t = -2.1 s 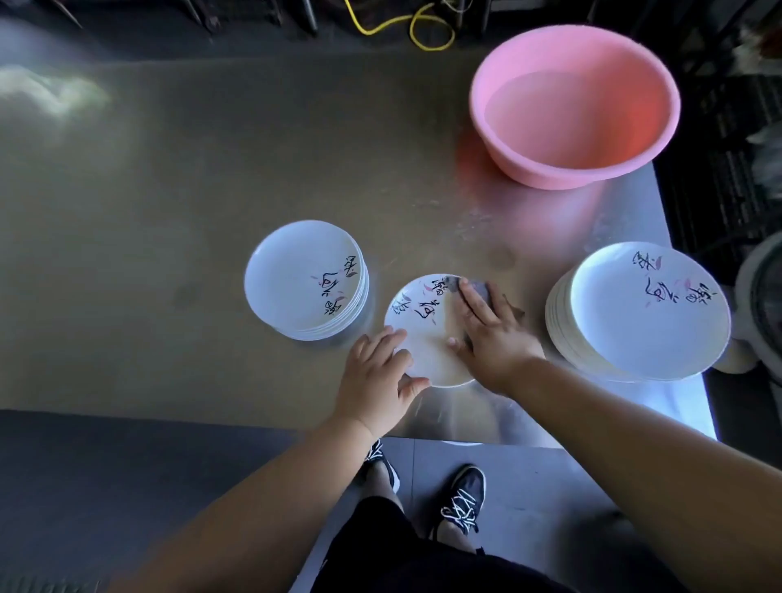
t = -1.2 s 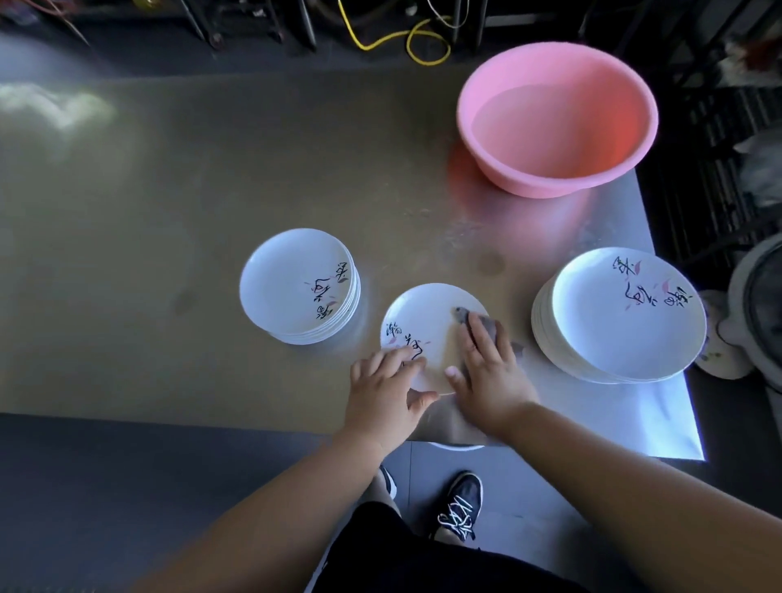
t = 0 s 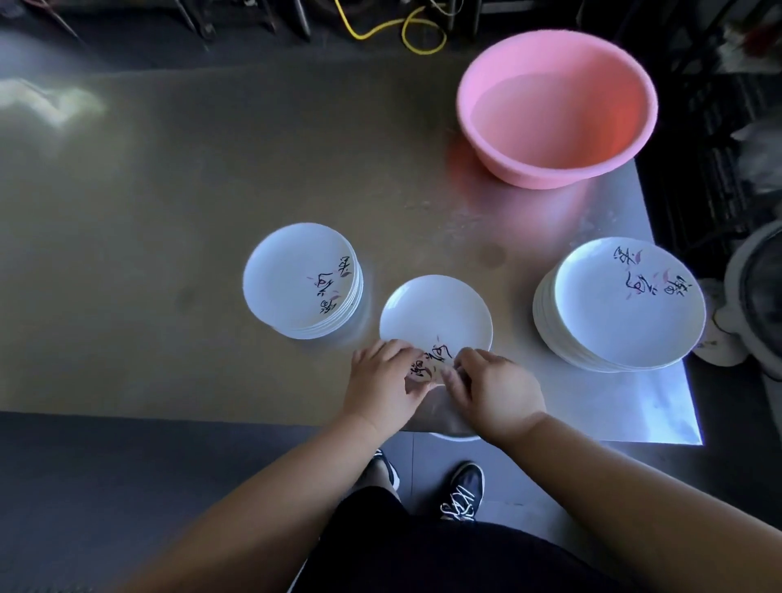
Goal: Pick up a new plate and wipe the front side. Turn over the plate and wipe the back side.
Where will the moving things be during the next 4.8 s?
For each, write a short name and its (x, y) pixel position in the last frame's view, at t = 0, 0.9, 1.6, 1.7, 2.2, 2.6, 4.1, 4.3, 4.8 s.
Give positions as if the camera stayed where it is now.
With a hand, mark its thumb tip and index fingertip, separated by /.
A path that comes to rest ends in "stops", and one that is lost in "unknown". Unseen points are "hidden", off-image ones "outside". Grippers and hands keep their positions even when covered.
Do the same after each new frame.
white plate with black calligraphy: (436, 330) (441, 315) (495, 241) (531, 243) (641, 227) (671, 230) (692, 154) (681, 181) (649, 140)
gray wiping cloth: (457, 370) (485, 356) (604, 225) (631, 176) (730, 192) outside outside outside outside
left hand: (431, 383)/(421, 358) (420, 306)/(384, 316) (453, 244)/(441, 175) (494, 248)/(478, 165) (596, 249)/(601, 130) (631, 244)/(622, 121) (667, 224)/(605, 81) (594, 126)/(596, 93) (591, 164)/(582, 72)
right hand: (445, 367)/(463, 376) (493, 302)/(503, 318) (599, 217)/(592, 223) (621, 183)/(631, 135) (623, 340)/(658, 156) (690, 282)/(741, 88) (770, 237)/outside outside outside

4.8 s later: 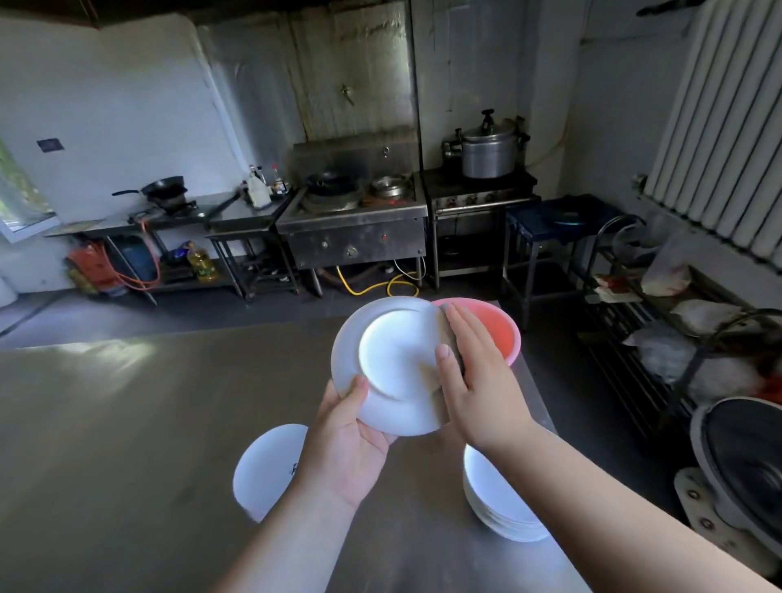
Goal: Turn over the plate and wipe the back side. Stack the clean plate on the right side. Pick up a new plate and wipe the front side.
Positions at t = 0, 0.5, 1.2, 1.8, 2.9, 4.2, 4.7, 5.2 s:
white plate with black calligraphy: (397, 366) (389, 364) (360, 318) (331, 337) (492, 440) (517, 472) (524, 467) (524, 467)
gray wiping cloth: (450, 342) (440, 334) (414, 309) (367, 325) (568, 483) hidden (441, 439) (413, 444)
left hand: (370, 375)/(372, 345) (352, 368)/(358, 339) (341, 330)/(345, 302) (306, 351)/(311, 329) (453, 409)/(471, 407) (476, 461)/(465, 440) (358, 451)/(349, 440) (243, 471)/(234, 472)
right hand: (443, 342)/(451, 305) (445, 345)/(434, 307) (419, 323)/(418, 292) (349, 341)/(378, 308) (549, 419)/(558, 491) (563, 450)/(581, 447) (421, 441)/(430, 414) (318, 458)/(331, 451)

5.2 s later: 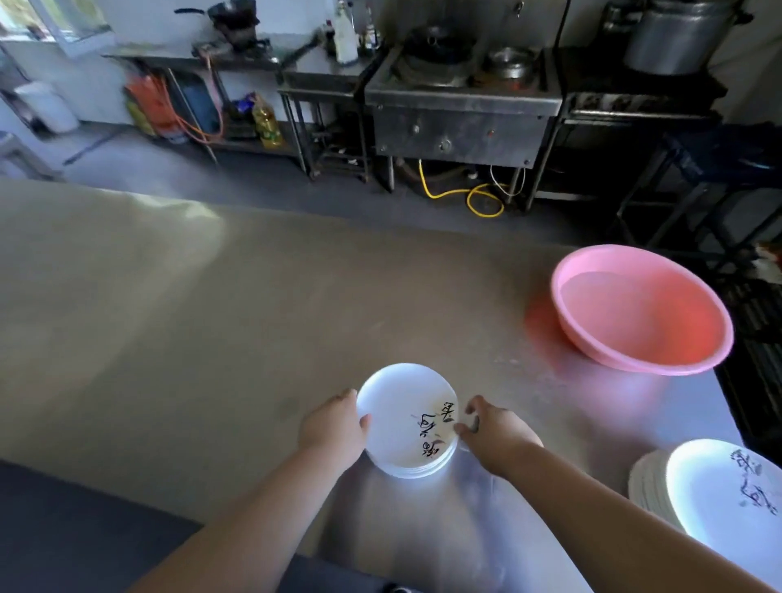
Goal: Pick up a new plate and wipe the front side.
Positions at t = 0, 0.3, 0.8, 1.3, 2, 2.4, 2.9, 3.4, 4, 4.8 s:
white plate with black calligraphy: (407, 416) (409, 415) (469, 435) (529, 506) (530, 502) (529, 495) (530, 497) (527, 494) (522, 491) (517, 498)
gray wiping cloth: (604, 450) (578, 446) (538, 441) (601, 524) (521, 483) (526, 487) (536, 523) (547, 509) (574, 496) (563, 480)
left hand: (367, 410)/(355, 407) (365, 409)/(356, 404) (417, 434)/(418, 421) (482, 502)/(477, 478) (491, 526)/(481, 469) (495, 529)/(475, 469) (493, 528)/(476, 468) (493, 528)/(475, 467) (492, 526)/(471, 466) (496, 547)/(481, 543)
right hand: (457, 420)/(468, 412) (457, 415)/(468, 412) (526, 444)/(542, 450) (582, 518)/(596, 523) (518, 522)/(520, 473) (501, 553)/(502, 483) outside/(526, 549) (530, 574)/(531, 507) (537, 557)/(560, 506) (547, 525)/(546, 475)

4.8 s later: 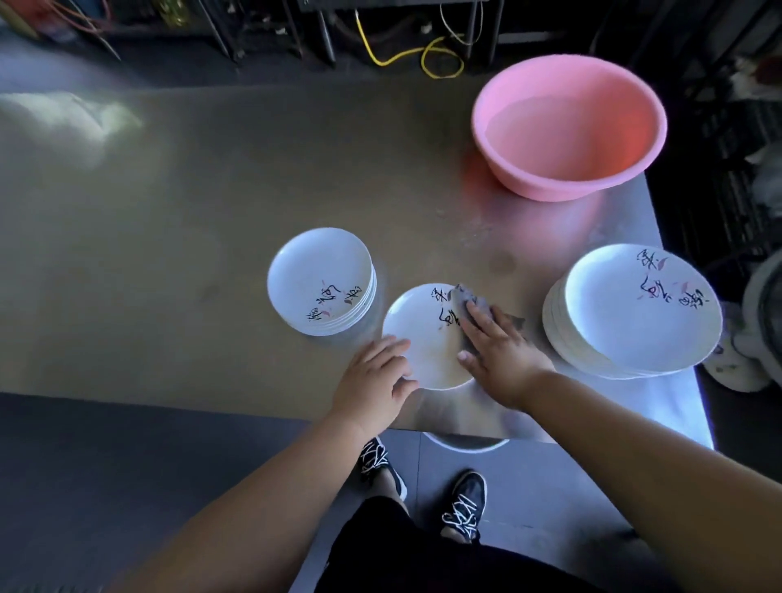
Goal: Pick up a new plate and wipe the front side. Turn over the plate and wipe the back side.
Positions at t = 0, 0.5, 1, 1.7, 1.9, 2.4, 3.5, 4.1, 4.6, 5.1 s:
white plate with black calligraphy: (436, 336) (439, 344) (445, 346) (452, 345) (453, 346) (447, 335) (456, 257) (498, 227) (562, 222) (522, 186)
gray wiping cloth: (477, 312) (484, 355) (487, 365) (493, 333) (496, 353) (465, 361) (507, 281) (628, 212) (524, 200) (521, 153)
left hand: (414, 379)/(402, 379) (446, 398)/(420, 388) (427, 396)/(420, 368) (428, 396)/(424, 372) (439, 401)/(431, 378) (450, 393)/(440, 382) (393, 237)/(396, 270) (444, 234)/(441, 180) (515, 237)/(504, 166) (459, 200)/(454, 127)
right hand: (459, 352)/(464, 312) (445, 394)/(467, 349) (448, 412)/(470, 362) (468, 376)/(480, 344) (463, 394)/(474, 357) (468, 387)/(468, 386) (532, 236)/(514, 267) (655, 172)/(629, 209) (528, 277)/(538, 174) (527, 222)/(543, 119)

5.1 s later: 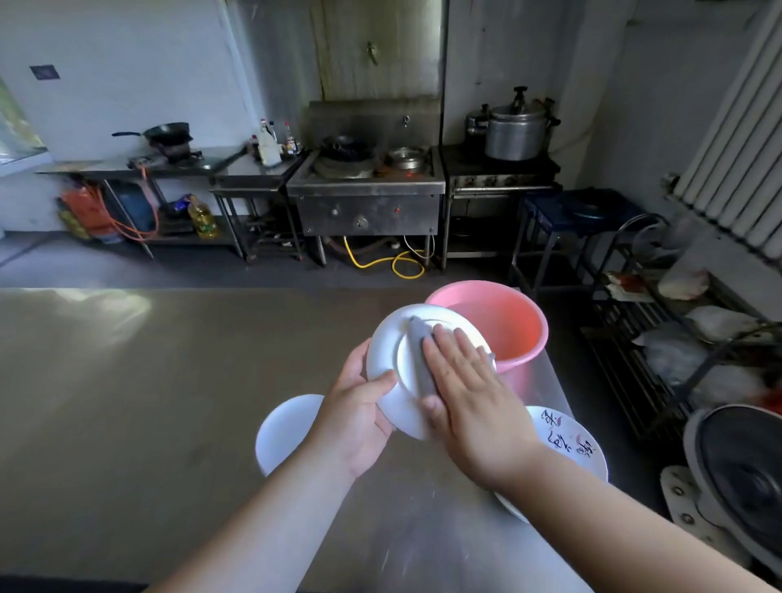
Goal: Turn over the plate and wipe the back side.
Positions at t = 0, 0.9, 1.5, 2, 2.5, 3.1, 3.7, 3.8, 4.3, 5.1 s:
white plate with black calligraphy: (429, 370) (383, 358) (363, 369) (366, 333) (360, 331) (383, 321) (382, 285) (391, 284) (399, 307) (503, 345)
gray wiping cloth: (424, 355) (408, 309) (361, 307) (400, 311) (390, 305) (417, 275) (416, 282) (424, 287) (410, 307) (603, 332)
left hand: (395, 378)/(392, 340) (337, 363)/(341, 326) (307, 353)/(329, 318) (320, 339)/(328, 297) (309, 311)/(325, 293) (321, 305)/(347, 292) (346, 298)/(350, 271) (357, 300)/(355, 271) (369, 311)/(365, 290) (477, 342)/(480, 310)
right hand: (429, 390)/(434, 338) (417, 328)/(413, 278) (389, 339)/(358, 295) (382, 339)/(407, 290) (370, 345)/(397, 293) (420, 292)/(403, 256) (401, 297)/(431, 260) (400, 311)/(432, 274) (367, 344)/(415, 302) (590, 318)/(584, 338)

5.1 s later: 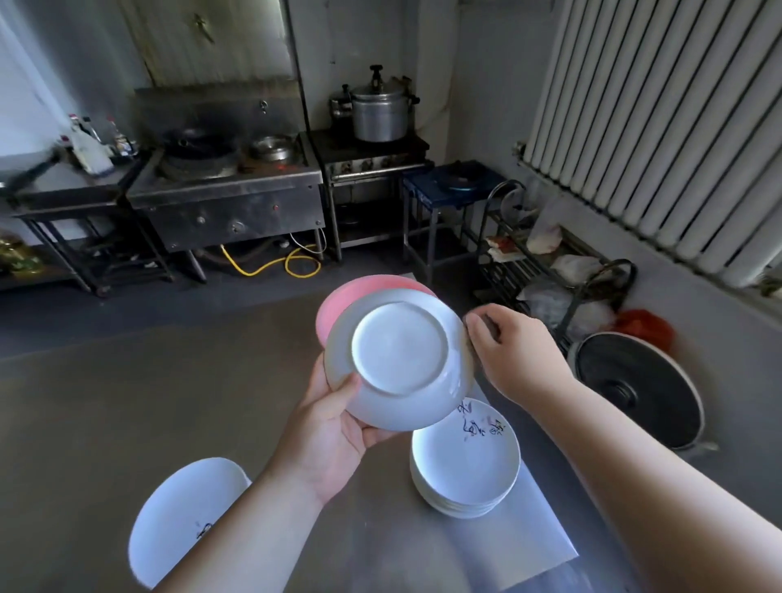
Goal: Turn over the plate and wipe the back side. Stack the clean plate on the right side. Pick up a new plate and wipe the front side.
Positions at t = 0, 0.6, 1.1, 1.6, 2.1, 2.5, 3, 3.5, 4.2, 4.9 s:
white plate with black calligraphy: (398, 359) (467, 407) (461, 428) (459, 453) (459, 457) (474, 448) stops
white plate with black calligraphy: (189, 521) (189, 521) (189, 521) (189, 521) (189, 521) (189, 521) (187, 521) (186, 518) (323, 542) (339, 542)
gray wiping cloth: (489, 326) (553, 424) (538, 436) (530, 449) (441, 450) (370, 451) hidden hidden (383, 563) (343, 512)
left hand: (365, 374)/(362, 333) (451, 391)/(456, 374) (436, 446)/(438, 427) (437, 468)/(426, 430) (426, 460)/(397, 422) (256, 494)/(248, 487) (140, 551)/(129, 540) (133, 550)/(135, 533) (276, 575)/(281, 535) (304, 590)/(292, 541)
right hand: (474, 315)/(474, 336) (531, 377)/(546, 421) (530, 410)/(509, 398) (524, 439)/(504, 414) (501, 422)/(498, 406) (354, 449)/(354, 425) (239, 500)/(252, 492) (244, 492)/(256, 485) (372, 534)/(383, 531) (340, 545)/(340, 508)

